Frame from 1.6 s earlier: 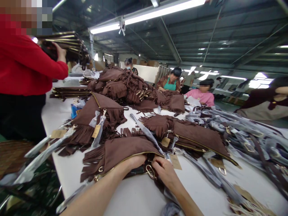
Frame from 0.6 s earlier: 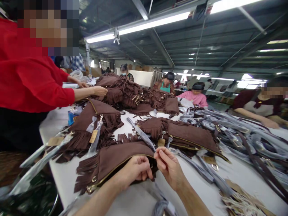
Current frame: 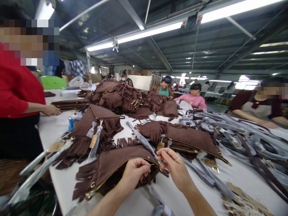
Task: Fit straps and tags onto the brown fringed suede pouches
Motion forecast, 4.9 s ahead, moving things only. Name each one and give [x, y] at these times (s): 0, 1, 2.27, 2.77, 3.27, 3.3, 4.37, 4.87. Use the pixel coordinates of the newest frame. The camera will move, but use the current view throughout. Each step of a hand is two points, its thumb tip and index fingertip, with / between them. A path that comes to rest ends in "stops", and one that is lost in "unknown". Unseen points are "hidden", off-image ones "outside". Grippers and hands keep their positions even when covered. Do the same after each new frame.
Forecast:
brown fringed suede pouch: [121, 163] [120, 163] [119, 163] [122, 163] [127, 162] [128, 162] [129, 170] [126, 170]
coiled strap in plastic wrap: [162, 211] [162, 211] [162, 211] [156, 215] [135, 192] [133, 191] hidden hidden
left hand: [150, 168]/[150, 169] [146, 163]/[146, 173] [144, 166]/[143, 175] [129, 178]/[139, 164] [124, 166]/[125, 173] [125, 168]/[127, 175] [81, 214]/[91, 206] outside
right hand: [161, 152]/[158, 155] [151, 161]/[151, 164] [146, 166]/[146, 171] outside unknown

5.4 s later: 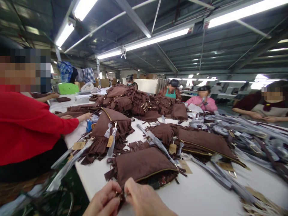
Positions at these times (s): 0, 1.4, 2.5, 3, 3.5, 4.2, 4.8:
brown fringed suede pouch: [143, 166] [137, 130] [120, 123] stops
brown fringed suede pouch: [202, 142] hidden [202, 137] [200, 138] [187, 131] [165, 158] [162, 158]
right hand: [135, 193]/[132, 192] [168, 109]/[163, 108] [204, 144]/[198, 142] [205, 147]/[199, 143] [199, 122]/[198, 123] [165, 172]/[165, 176] [181, 165]/[182, 168]

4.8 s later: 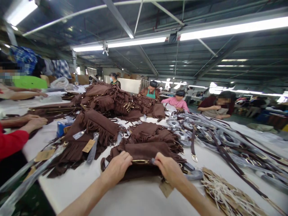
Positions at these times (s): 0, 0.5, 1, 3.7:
brown fringed suede pouch: [143, 156] [145, 158] [142, 158] [135, 151]
left hand: [128, 162]/[130, 166] [134, 173]/[134, 170] [137, 144]/[137, 148] unknown
right hand: [159, 160]/[159, 163] [183, 153]/[180, 151] [165, 149]/[164, 151] [211, 150]/[212, 151]

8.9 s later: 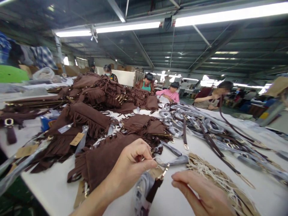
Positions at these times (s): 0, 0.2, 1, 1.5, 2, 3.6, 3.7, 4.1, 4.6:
coiled strap in plastic wrap: [146, 193] [149, 195] [156, 204] outside outside [151, 193] [148, 190] [151, 187] [147, 181]
left hand: [159, 163]/[151, 171] [171, 164]/[164, 173] [143, 165]/[141, 172] outside outside [153, 215]/outside [159, 214]/outside [146, 200]/[140, 204] [109, 169]/[107, 177]

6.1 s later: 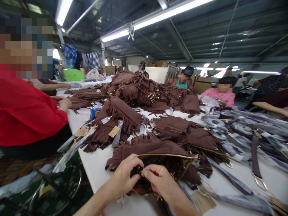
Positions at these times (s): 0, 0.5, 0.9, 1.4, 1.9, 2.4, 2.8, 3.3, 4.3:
brown fringed suede pouch: [153, 160] [153, 159] [153, 159] [155, 158] [158, 163] [157, 161] [155, 161] [156, 159] [153, 160]
left hand: [137, 177]/[144, 170] [136, 174]/[143, 170] [136, 173]/[144, 174] [137, 171]/[143, 176] [157, 186]/[158, 192] [160, 177]/[154, 180] [153, 170]/[148, 174] [155, 176]/[151, 174] [148, 179]/[151, 181]
right hand: [142, 171]/[144, 178] [144, 175]/[147, 186] [145, 179]/[148, 189] [148, 179]/[147, 186] [160, 170]/[162, 178] [158, 176]/[156, 174] [159, 167]/[158, 176] [157, 173]/[155, 183] [156, 180]/[152, 186]

